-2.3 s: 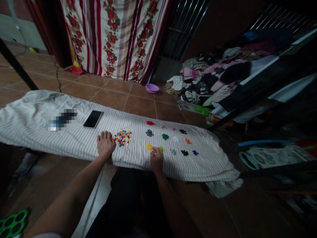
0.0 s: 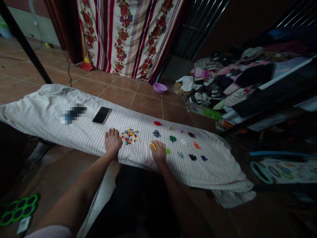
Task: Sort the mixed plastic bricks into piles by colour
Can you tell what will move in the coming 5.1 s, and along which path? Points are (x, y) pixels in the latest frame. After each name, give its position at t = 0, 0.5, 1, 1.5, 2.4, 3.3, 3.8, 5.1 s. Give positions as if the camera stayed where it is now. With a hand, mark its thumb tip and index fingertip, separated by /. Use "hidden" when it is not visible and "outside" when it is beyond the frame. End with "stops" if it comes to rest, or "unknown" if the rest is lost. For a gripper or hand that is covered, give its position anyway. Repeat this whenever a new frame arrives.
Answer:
right hand: (152, 144)/(151, 142) (137, 142)/(135, 141) (129, 139)/(124, 137) (125, 138)/(123, 137) (125, 137)/(123, 137) (123, 138)/(123, 137) (123, 139)/(123, 138) (132, 140)/(131, 138)

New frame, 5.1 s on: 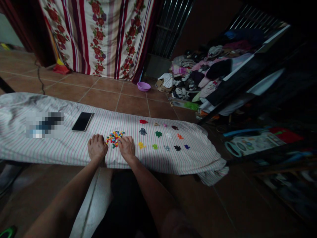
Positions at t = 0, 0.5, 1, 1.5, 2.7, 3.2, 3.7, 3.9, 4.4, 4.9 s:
small light blue brick: hidden hidden (122, 145) (122, 146) (133, 146) (159, 142) (185, 145) (192, 145) stops
right hand: (118, 142)/(117, 141) (125, 147)/(122, 145) (124, 150)/(121, 149) (124, 149)/(121, 147) (133, 148)/(131, 146) (160, 142)/(159, 141) unknown

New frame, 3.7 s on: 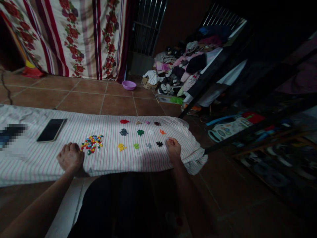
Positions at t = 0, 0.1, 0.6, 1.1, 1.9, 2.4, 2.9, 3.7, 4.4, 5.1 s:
small light blue brick: (165, 139) (171, 139) (173, 139) (175, 138) (171, 134) (177, 138) (176, 139) (175, 141) stops

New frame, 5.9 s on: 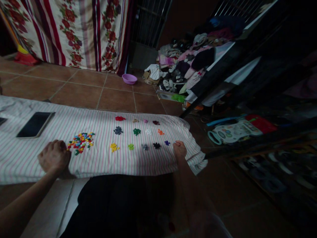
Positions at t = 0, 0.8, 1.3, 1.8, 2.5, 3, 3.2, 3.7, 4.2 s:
right hand: (176, 145)/(175, 142) (176, 144)/(175, 142) (177, 145)/(175, 142) (164, 142)/(161, 138) (89, 159)/(83, 158) (90, 147)/(84, 145) (85, 145)/(80, 144) (77, 144)/(78, 144) (78, 142)/(79, 141)

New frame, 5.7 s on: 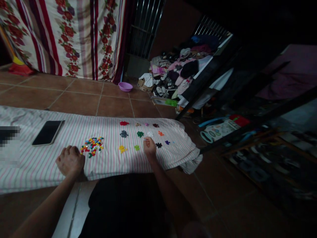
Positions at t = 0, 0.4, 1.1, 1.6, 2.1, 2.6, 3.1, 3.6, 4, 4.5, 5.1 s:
small light blue brick: (173, 143) (173, 143) (173, 142) (174, 142) (159, 134) (131, 139) stops
right hand: (146, 142)/(144, 140) (174, 147)/(172, 144) (175, 144)/(172, 142) (176, 144)/(174, 143) (162, 136)/(161, 135) (133, 140)/(130, 141) (132, 142)/(129, 141) (134, 142)/(129, 141) (134, 142)/(130, 140) (138, 143)/(136, 143) (134, 150)/(133, 151)

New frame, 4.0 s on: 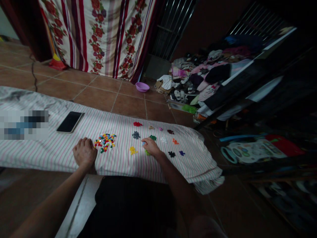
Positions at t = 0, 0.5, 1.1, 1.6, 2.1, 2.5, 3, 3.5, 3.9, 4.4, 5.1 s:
pile of dark grey bricks: (136, 135) (136, 135) (136, 135) (136, 135) (136, 135) (136, 135) (134, 132) (132, 131) stops
right hand: (146, 145)/(141, 142) (149, 147)/(147, 147) (145, 154)/(144, 155) (144, 154)/(144, 155) (140, 141)/(140, 135) (134, 140)/(137, 132) (133, 137)/(133, 131) (131, 135)/(131, 129) (131, 134)/(131, 129) (128, 135)/(129, 128) (128, 135)/(128, 129)

